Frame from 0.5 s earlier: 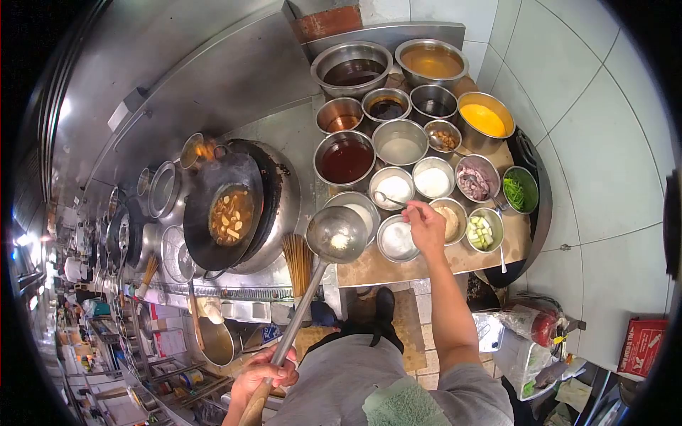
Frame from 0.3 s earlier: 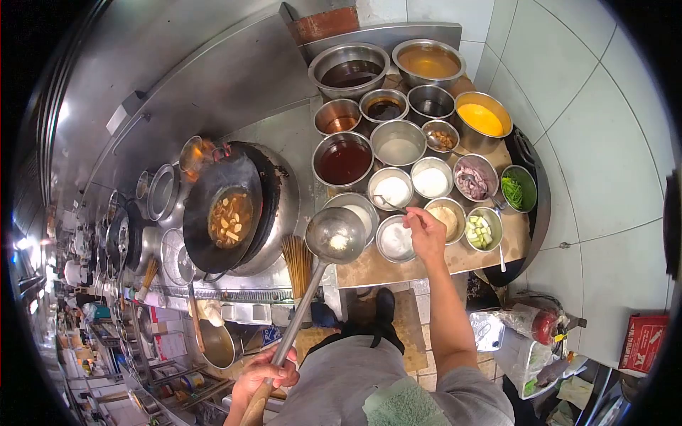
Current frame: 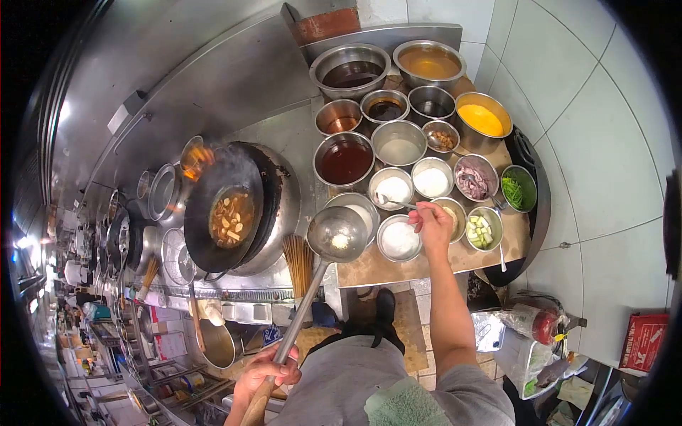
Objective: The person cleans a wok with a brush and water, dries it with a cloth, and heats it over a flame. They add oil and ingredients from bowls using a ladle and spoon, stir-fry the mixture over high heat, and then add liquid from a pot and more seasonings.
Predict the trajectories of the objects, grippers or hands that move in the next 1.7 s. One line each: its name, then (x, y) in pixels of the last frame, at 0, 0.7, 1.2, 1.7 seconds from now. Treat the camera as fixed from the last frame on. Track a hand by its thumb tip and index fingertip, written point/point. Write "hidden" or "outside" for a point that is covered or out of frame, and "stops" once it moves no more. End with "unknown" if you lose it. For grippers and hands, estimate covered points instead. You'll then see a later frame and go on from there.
large steel ladle with wooden handle: (313, 285) (321, 276) (322, 272) (237, 277)
small metal seasoning spoon: (399, 203) (401, 204) (390, 204) (372, 212)
left hand: (286, 371)/(296, 355) (301, 355)/(311, 339) (300, 348)/(312, 333) (251, 345)/(254, 329)
right hand: (421, 207)/(417, 205) (429, 206)/(423, 205) (413, 219)/(411, 212) (366, 260)/(363, 247)

